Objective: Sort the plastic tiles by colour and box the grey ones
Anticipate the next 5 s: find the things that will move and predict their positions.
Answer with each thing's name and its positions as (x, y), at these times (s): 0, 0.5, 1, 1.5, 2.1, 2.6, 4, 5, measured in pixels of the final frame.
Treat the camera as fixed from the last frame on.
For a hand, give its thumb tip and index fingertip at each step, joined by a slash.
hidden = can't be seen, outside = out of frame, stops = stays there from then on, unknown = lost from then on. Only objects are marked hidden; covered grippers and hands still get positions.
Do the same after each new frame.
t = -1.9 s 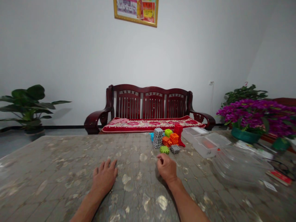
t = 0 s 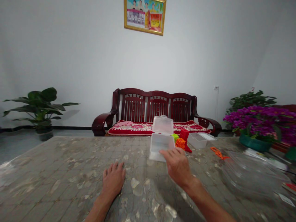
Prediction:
clear plastic box with hinged lid: (162, 142) (140, 164) (140, 164) (138, 165) (140, 169) hidden (141, 173) (142, 171)
grey plastic tile: (182, 153) (182, 153) (182, 153) (182, 153) (183, 153) (182, 154) (142, 168) (144, 174)
left hand: (122, 169)/(122, 163) (119, 161)/(123, 159) unknown
right hand: (168, 156)/(161, 152) (146, 176)/(139, 169) (145, 180)/(138, 171) (141, 185)/(134, 176) (183, 155)/(187, 149) (182, 156)/(187, 151) (147, 175)/(139, 159) (166, 152)/(162, 148)

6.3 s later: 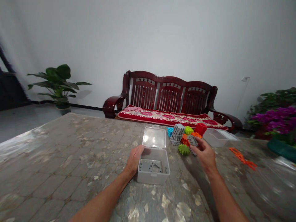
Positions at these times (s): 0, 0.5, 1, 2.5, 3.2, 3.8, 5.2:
grey plastic tile: (193, 141) (154, 159) (154, 167) (154, 167) hidden hidden hidden
grey plastic tile: hidden (194, 152) (194, 152) (196, 151) (162, 155) (155, 166) hidden
left hand: (145, 146)/(149, 153) (144, 146)/(146, 154) (144, 146)/(147, 154) (144, 145)/(149, 153) (145, 146)/(148, 148) (147, 152)/(154, 146) (145, 156)/(153, 147)
right hand: (191, 146)/(194, 139) (160, 167)/(152, 150) (163, 169)/(155, 152) (194, 153)/(199, 149) (167, 160)/(167, 144) (174, 147)/(172, 147) (165, 154)/(159, 153)

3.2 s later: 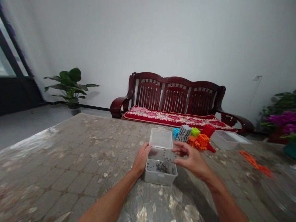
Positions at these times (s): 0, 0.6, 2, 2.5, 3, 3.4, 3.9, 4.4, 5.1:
grey plastic tile: (169, 155) (162, 166) hidden hidden hidden hidden hidden hidden hidden
grey plastic tile: hidden hidden (186, 127) (186, 127) (186, 127) (186, 127) (185, 127) (181, 133) (170, 154)
left hand: (151, 145)/(155, 148) (154, 152)/(161, 147) (152, 156)/(159, 148) (152, 156)/(159, 148) (153, 156)/(159, 148) (152, 155)/(156, 145) (151, 154)/(155, 143) (155, 157)/(156, 144) (155, 156)/(156, 143)
right hand: (174, 160)/(174, 144) (181, 148)/(178, 148) (172, 154)/(166, 154) (175, 151)/(169, 150) (178, 150)/(174, 147) (189, 129)/(189, 125) (182, 129)/(187, 124) (179, 139)/(177, 128) (176, 161)/(165, 147)

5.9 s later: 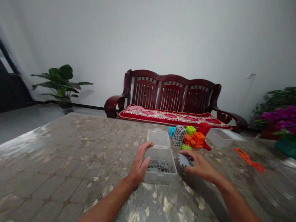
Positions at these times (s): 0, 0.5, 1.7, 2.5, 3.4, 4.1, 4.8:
grey plastic tile: (184, 160) (182, 153) (154, 165) (154, 165) hidden hidden hidden
grey plastic tile: hidden (182, 169) (182, 166) (180, 189) (161, 165) hidden hidden
grey plastic tile: hidden hidden hidden hidden (181, 128) (181, 128) (167, 152)
right hand: (188, 170)/(179, 154) (182, 163)/(177, 146) (187, 173)/(180, 162) (186, 203)/(176, 187) (173, 160)/(163, 155) (181, 130)/(184, 125) (173, 159)/(168, 144)

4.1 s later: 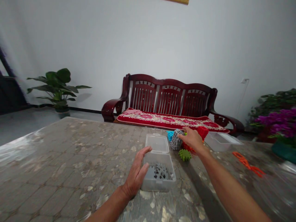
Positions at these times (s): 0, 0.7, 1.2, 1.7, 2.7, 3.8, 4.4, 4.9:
grey plastic tile: (179, 133) (165, 158) (160, 171) hidden hidden hidden hidden hidden
grey plastic tile: hidden (179, 133) (179, 133) (178, 133) (159, 169) hidden hidden hidden
grey plastic tile: hidden hidden hidden hidden (179, 133) hidden (155, 170) (156, 170)
right hand: (179, 134)/(182, 129) (171, 164)/(166, 149) (182, 145)/(178, 140) (178, 136)/(179, 130) (169, 154)/(164, 147) unknown

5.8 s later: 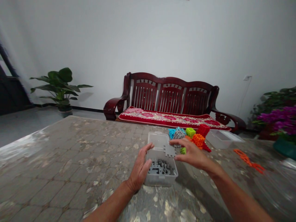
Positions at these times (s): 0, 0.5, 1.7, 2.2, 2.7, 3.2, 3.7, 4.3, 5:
grey plastic tile: (170, 150) (161, 166) hidden hidden hidden hidden hidden hidden hidden
grey plastic tile: hidden (179, 134) (158, 158) (155, 166) (155, 168) (157, 166) hidden hidden hidden
grey plastic tile: hidden hidden hidden hidden (179, 134) (179, 134) (178, 134) (178, 133) (157, 165)
right hand: (176, 157)/(169, 143) (181, 141)/(178, 136) (164, 164)/(158, 152) (156, 168)/(153, 164) (155, 166)/(153, 167) (180, 135)/(182, 131) (181, 135)/(183, 130) (177, 133)/(179, 132) (162, 168)/(157, 159)

